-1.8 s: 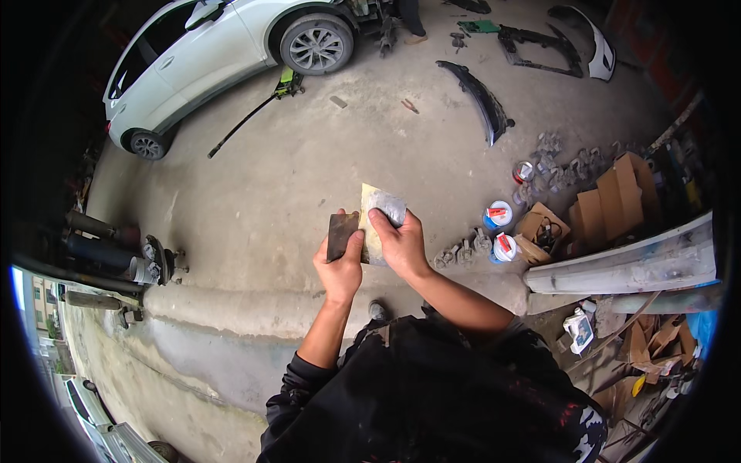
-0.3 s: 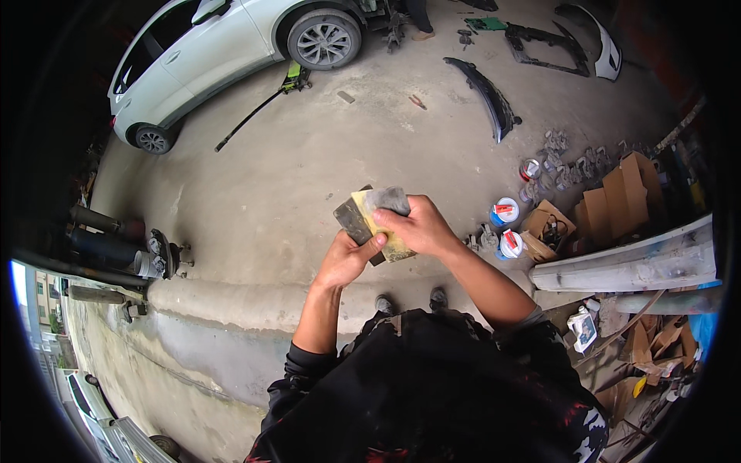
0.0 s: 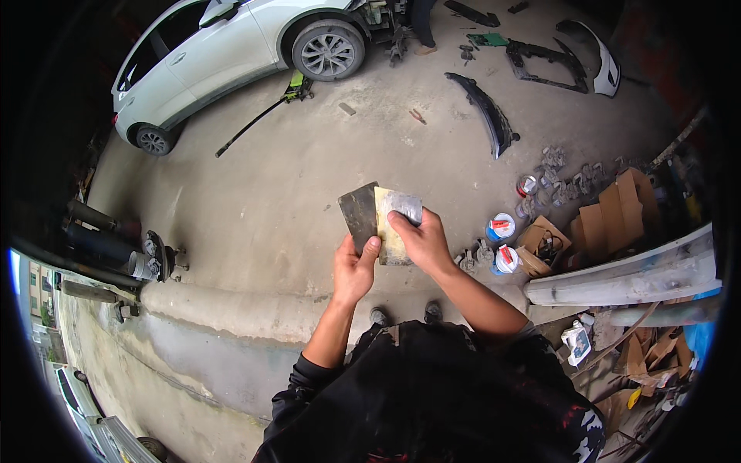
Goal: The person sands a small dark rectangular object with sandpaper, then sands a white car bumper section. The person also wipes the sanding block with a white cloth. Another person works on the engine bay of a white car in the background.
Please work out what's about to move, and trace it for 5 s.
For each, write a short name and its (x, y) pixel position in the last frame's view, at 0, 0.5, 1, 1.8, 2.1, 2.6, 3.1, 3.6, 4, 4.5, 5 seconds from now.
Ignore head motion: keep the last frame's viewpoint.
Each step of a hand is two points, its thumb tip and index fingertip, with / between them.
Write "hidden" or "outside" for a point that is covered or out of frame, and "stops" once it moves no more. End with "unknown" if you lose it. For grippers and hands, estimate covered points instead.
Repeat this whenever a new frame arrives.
metal putty scraper with yellow filler residue: (396, 222) (398, 212) (387, 246) (394, 221) (399, 238) (401, 229) (376, 251) (376, 237) (389, 225) (374, 242) (382, 228)
dark metal putty scraper: (360, 215) (358, 233) (338, 230) (365, 238) (374, 235) (366, 229) (381, 229) (354, 235) (354, 234) (357, 251) (360, 249)
left hand: (376, 237)/(376, 226) (359, 241)/(362, 231) (329, 224)/(333, 228) (359, 248)/(357, 240) (372, 244)/(366, 228) (381, 247)/(385, 239) (387, 266)/(392, 264) (374, 254)/(378, 251) (368, 246)/(370, 232) (373, 254)/(376, 250) (370, 248)/(373, 246)
right hand: (392, 214)/(392, 221) (401, 200)/(389, 199) (388, 236)/(383, 239) (396, 229)/(397, 226) (397, 219)/(385, 221) (398, 219)/(395, 224) (375, 252)/(374, 250) (373, 235)/(372, 235) (385, 215)/(384, 222) (373, 241)/(375, 241) (379, 225)/(378, 225)

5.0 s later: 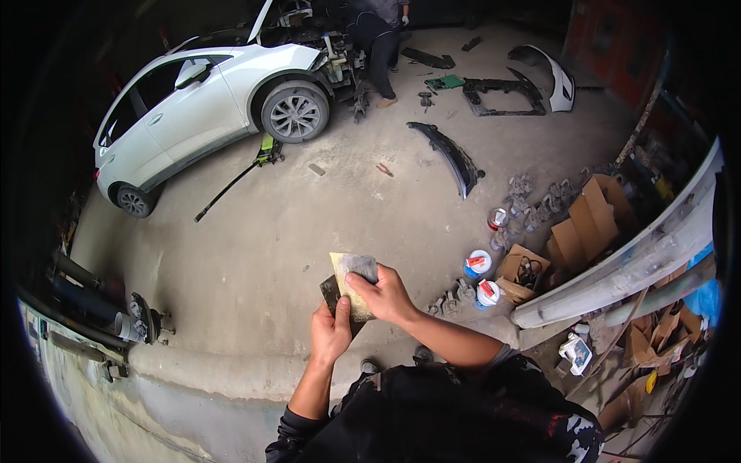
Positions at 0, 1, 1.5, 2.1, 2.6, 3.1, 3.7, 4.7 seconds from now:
metal putty scraper with yellow filler residue: (354, 280) (356, 284) (353, 286) (365, 280) (317, 287) (288, 273) (312, 180) (348, 104)
dark metal putty scraper: (336, 301) (364, 330) (364, 333) (345, 307) (325, 326) (299, 311) (298, 188) (326, 112)
left hand: (345, 299)/(348, 297) (355, 299)/(356, 304) (350, 298)/(354, 296) (345, 293)/(343, 278) (311, 297)/(321, 291) (288, 281)/(299, 281) (302, 186)/(307, 186) (325, 112)/(328, 111)
right hand: (350, 278)/(350, 278) (355, 284)/(357, 285) (351, 287)/(352, 286) (361, 271)/(358, 276) (309, 283)/(313, 284) (283, 271)/(289, 274) (310, 169)/(306, 175) (350, 101)/(349, 102)

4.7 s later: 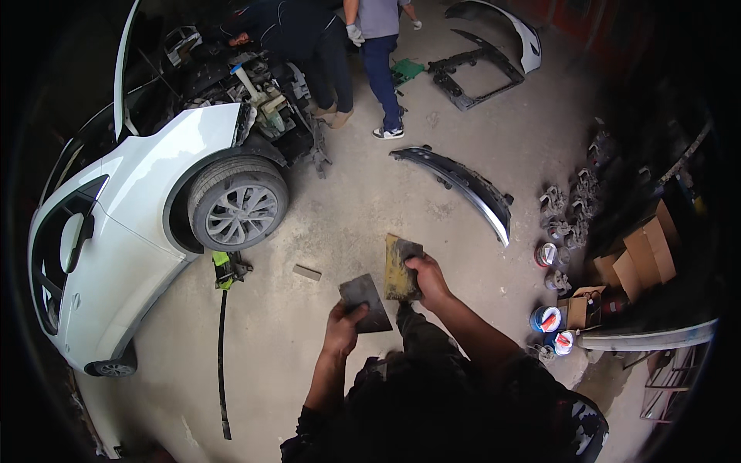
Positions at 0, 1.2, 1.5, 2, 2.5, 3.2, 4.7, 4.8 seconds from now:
metal putty scraper with yellow filler residue: (402, 266) (346, 141) (340, 130) (329, 113) (320, 99) (317, 95) (317, 108) (317, 109)
dark metal putty scraper: (365, 303) (354, 145) (355, 129) (357, 103) (360, 80) (341, 96) (335, 100) (333, 100)
left hand: (365, 307)/(363, 294) (341, 140)/(344, 139) (342, 131)/(344, 131) (341, 110)/(339, 101) (321, 107)/(320, 103) (328, 99)/(327, 95) (306, 104)/(320, 104) (308, 106)/(320, 105)
right hand: (407, 262)/(397, 255) (362, 145)/(360, 144) (346, 137)/(345, 137) (345, 113)/(347, 113) (362, 84)/(366, 74) (339, 91)/(341, 91) (329, 95)/(331, 100) (328, 95)/(330, 101)

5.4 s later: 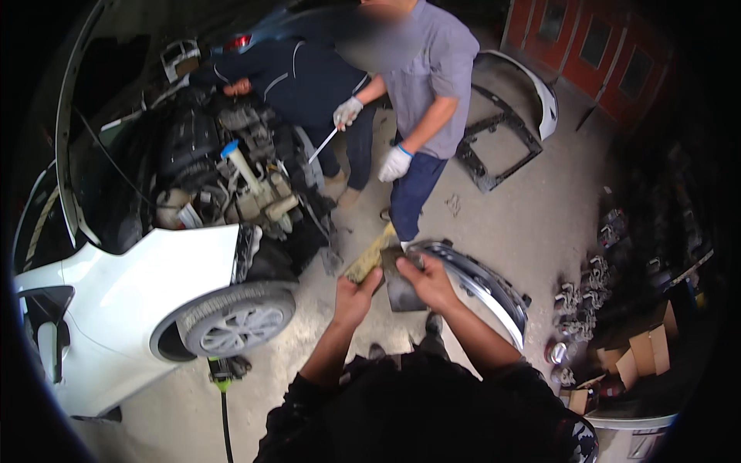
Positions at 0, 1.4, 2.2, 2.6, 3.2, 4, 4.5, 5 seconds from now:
metal putty scraper with yellow filler residue: (369, 256) (369, 261) (366, 259) (379, 267) (373, 264) (370, 259) (375, 266) (371, 269)
dark metal putty scraper: (404, 278) (397, 292) (392, 294) (401, 298) (394, 300) (399, 281) (394, 292) (400, 294)
left hand: (376, 272)/(376, 260) (373, 279)/(375, 270) (373, 278)/(372, 270) (383, 288)/(385, 274) (377, 286)/(379, 277) (370, 276)/(370, 259) (375, 278)/(375, 270) (378, 282)/(379, 277)
right hand: (399, 264)/(395, 264) (381, 279)/(380, 277) (380, 280)/(378, 276) (383, 287)/(381, 283) (382, 287)/(380, 284) (391, 263)/(388, 262) (385, 277)/(381, 271) (386, 281)/(384, 277)

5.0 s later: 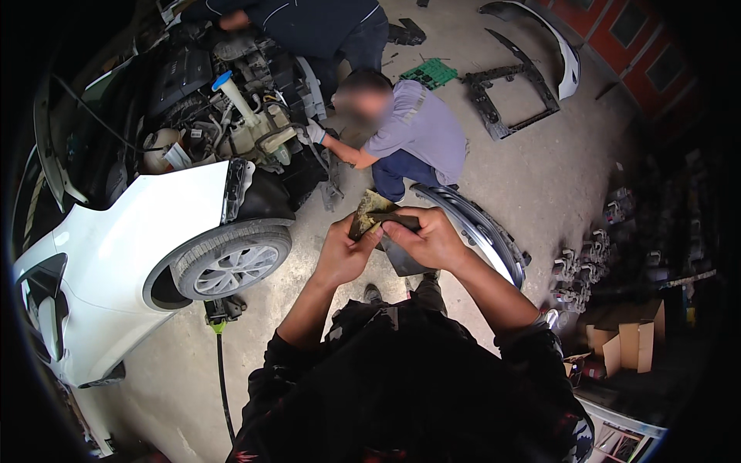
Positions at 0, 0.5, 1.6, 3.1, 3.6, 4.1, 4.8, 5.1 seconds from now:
metal putty scraper with yellow filler residue: (372, 213) (368, 202) (370, 212) (370, 235) (357, 223) (364, 236) (368, 218) (368, 231)
dark metal putty scraper: (403, 245) (399, 231) (397, 242) (399, 250) (390, 234) (392, 245) (396, 236) (396, 244)
left hand: (379, 229)/(380, 223) (372, 217)/(378, 206) (376, 229)/(380, 218) (385, 241)/(383, 237) (367, 226)/(367, 220) (380, 242)/(378, 235) (374, 231)/(372, 214) (380, 242)/(380, 235)
right hand: (388, 229)/(386, 224) (392, 209)/(388, 213) (388, 218)/(385, 222) (383, 232)/(381, 233) (384, 205)/(382, 214) (376, 226)/(378, 230) (389, 208)/(386, 214) (382, 224)/(379, 226)

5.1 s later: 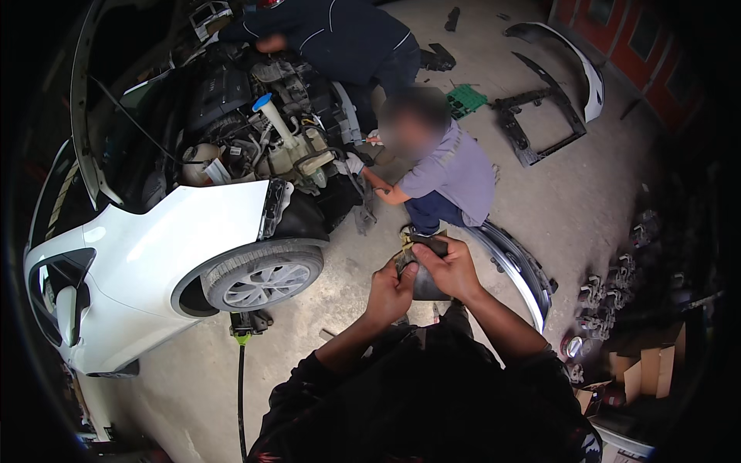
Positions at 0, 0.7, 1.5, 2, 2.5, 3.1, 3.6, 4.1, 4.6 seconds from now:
metal putty scraper with yellow filler residue: (403, 255) (397, 247) (397, 244) (396, 244) (396, 260) (398, 260) (404, 240) (399, 256) (407, 247)
left hand: (414, 265)/(413, 259) (408, 256)/(408, 249) (405, 254)/(407, 245) (404, 252)/(409, 250) (411, 268)/(409, 273) (402, 255)/(411, 251) (403, 251)/(399, 233) (408, 265)/(403, 246) (414, 260)/(407, 240)
right hand: (416, 248)/(413, 250) (415, 234)/(411, 237) (413, 238)/(409, 238) (411, 231)/(407, 234) (408, 255)/(405, 256) (419, 236)/(414, 236) (428, 231)/(422, 233) (412, 251)/(407, 248) (424, 236)/(418, 236)

